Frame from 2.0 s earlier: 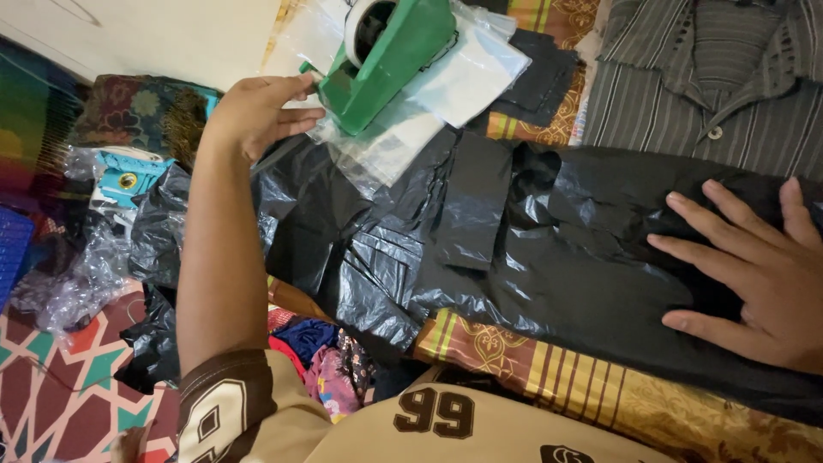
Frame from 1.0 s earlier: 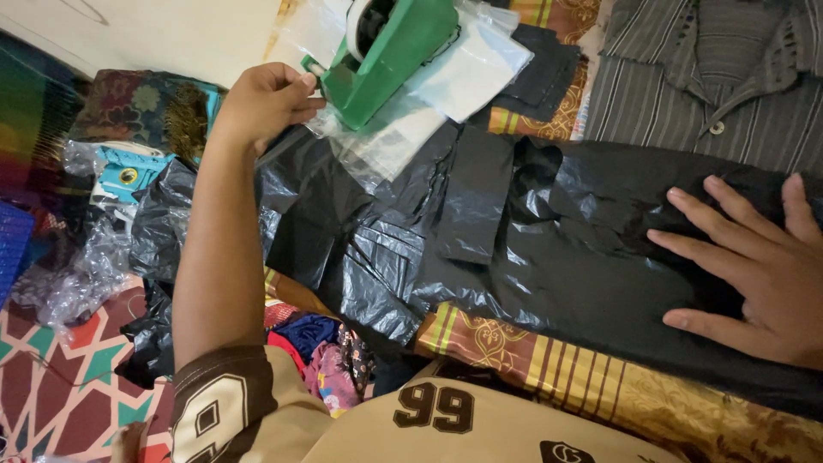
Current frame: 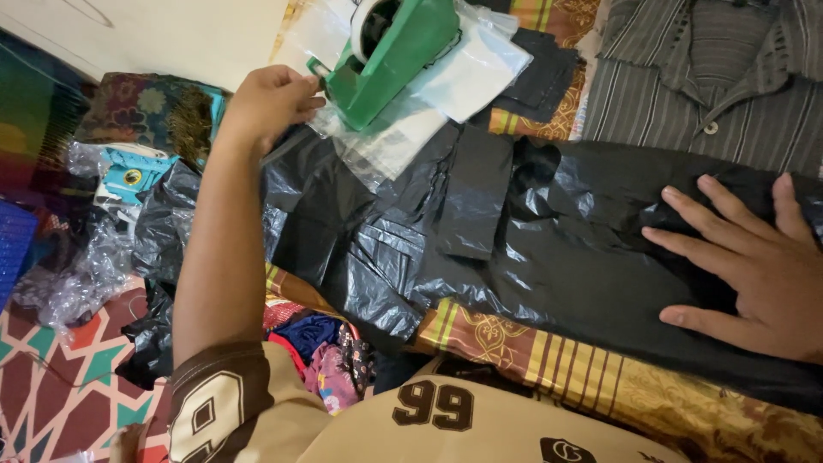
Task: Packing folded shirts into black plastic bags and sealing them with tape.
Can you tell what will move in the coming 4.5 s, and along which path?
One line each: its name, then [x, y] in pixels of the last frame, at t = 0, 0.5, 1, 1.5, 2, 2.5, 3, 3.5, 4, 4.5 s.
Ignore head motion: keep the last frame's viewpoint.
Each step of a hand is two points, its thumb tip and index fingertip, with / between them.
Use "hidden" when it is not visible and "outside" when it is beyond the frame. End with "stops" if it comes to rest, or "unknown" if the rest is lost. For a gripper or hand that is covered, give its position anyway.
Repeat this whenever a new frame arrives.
piece of clear tape: hidden hidden hidden hidden [317, 90] [342, 100] [382, 117] [695, 220] [694, 236] [686, 233]
left hand: [315, 78]/[312, 98] [310, 69]/[316, 80] [293, 73]/[310, 83] [301, 79]/[316, 87] [303, 80]/[317, 87] [319, 98]/[326, 102] [394, 123]/[393, 109] [652, 251]/[682, 216] [652, 267]/[685, 246] [646, 264]/[677, 209]
right hand: [673, 319]/[659, 237] [676, 322]/[658, 234] [683, 318]/[667, 231] [682, 318]/[665, 231] [680, 317]/[663, 232] [680, 320]/[664, 233] [710, 325]/[678, 230] [716, 277]/[767, 196] [711, 264]/[711, 248] [724, 277]/[750, 219]

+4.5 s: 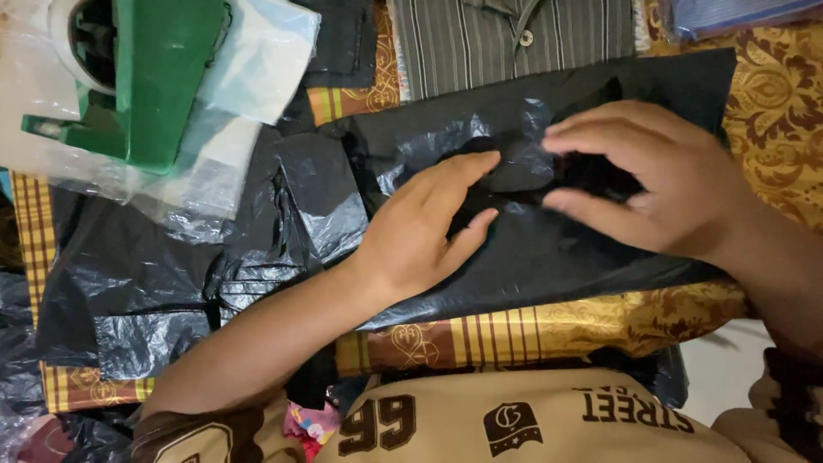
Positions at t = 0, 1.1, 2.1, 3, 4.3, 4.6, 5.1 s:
black plastic bag package: [514, 190] [514, 185] [523, 187] [521, 185] [508, 192] [520, 180] [522, 107]
piece of clear tape: [512, 174] [512, 174] [508, 210] [502, 202] stops
left hand: [488, 218]/[490, 157] [468, 209]/[484, 185] [485, 232]/[478, 212] [477, 239]/[502, 208] [315, 160]/[310, 129] [304, 155]/[305, 150] [319, 85]/[244, 50]
right hand: [555, 204]/[555, 143] [579, 195]/[577, 146] [532, 197]/[530, 196] [515, 178]/[536, 135] [679, 119]/[686, 89] [717, 106]/[714, 78] [714, 28]/outside

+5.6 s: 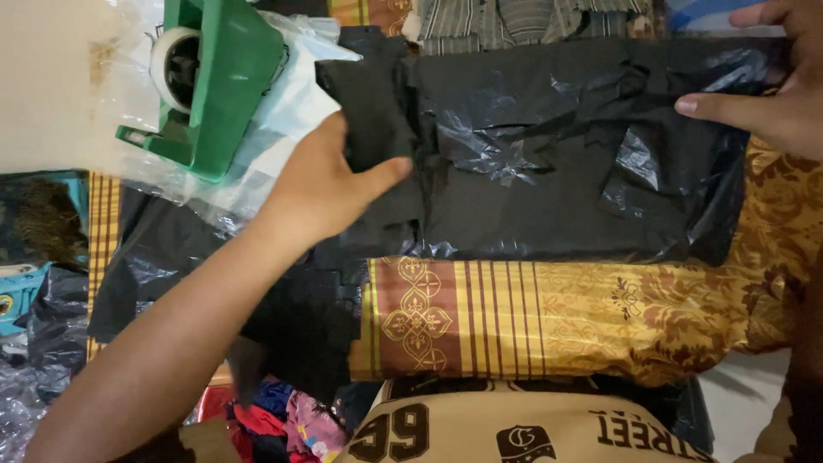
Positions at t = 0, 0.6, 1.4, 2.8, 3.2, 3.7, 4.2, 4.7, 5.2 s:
black plastic bag package: [547, 152] [567, 158] [549, 164] [577, 177] stops
left hand: [396, 172]/[379, 135] [424, 161]/[448, 98] [370, 258]/[381, 164] [525, 253]/[506, 100] [533, 253]/[527, 114] stops
right hand: [696, 96]/[747, 14] [720, 70]/[748, 19] [596, 207]/[589, 132] [597, 224]/[607, 84] [585, 229]/[585, 116] stops

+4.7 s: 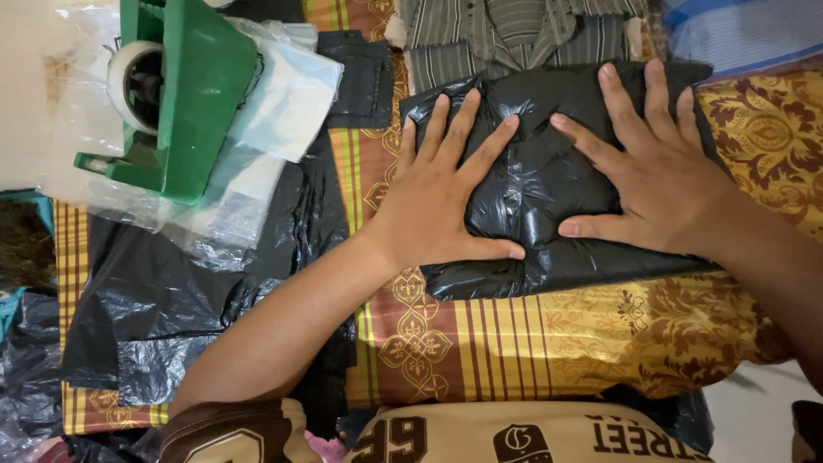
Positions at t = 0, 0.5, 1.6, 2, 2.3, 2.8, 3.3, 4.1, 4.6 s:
black plastic bag package: [559, 181] [558, 179] [562, 173] [551, 165] [542, 169] [544, 175] [451, 154] [462, 151] [504, 185]
left hand: [525, 254]/[512, 122] [525, 253]/[511, 123] [512, 214]/[484, 138] [447, 177]/[382, 103] [443, 213]/[417, 224] [439, 231]/[420, 216] [354, 95]/[367, 45] [400, 50]/[415, 21] [472, 144]/[473, 131]
right hand: [569, 229]/[564, 122] [572, 229]/[564, 123] [712, 86]/[636, 51] [608, 183]/[623, 77] [633, 173]/[637, 147] [642, 122]/[634, 34] [553, 241]/[581, 139] [468, 200]/[456, 159] [462, 312]/[447, 232]

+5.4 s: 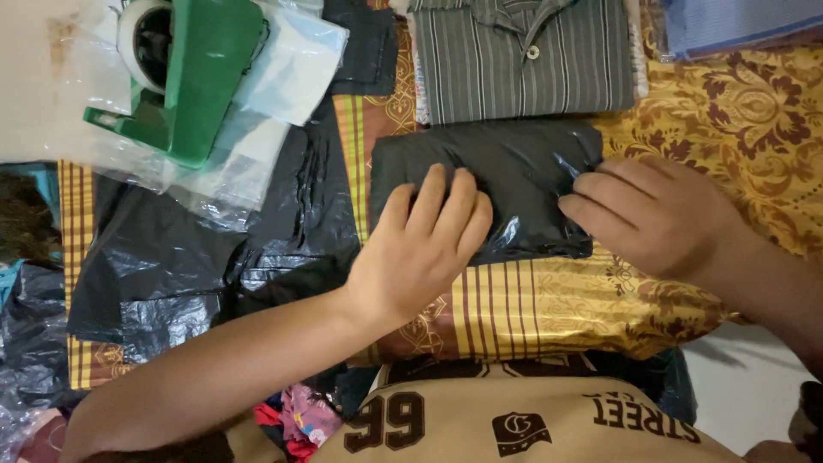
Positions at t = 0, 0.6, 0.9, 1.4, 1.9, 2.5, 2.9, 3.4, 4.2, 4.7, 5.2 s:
black plastic bag package: [486, 193] [490, 193] [476, 205] [477, 221] [478, 221] stops
left hand: [458, 218]/[472, 181] [508, 187]/[499, 96] [470, 217]/[467, 128] [473, 267]/[456, 160] [478, 267]/[462, 161] stops
right hand: [588, 220]/[568, 197] [516, 179]/[511, 135] [493, 248]/[479, 153] [487, 285]/[488, 162] stops

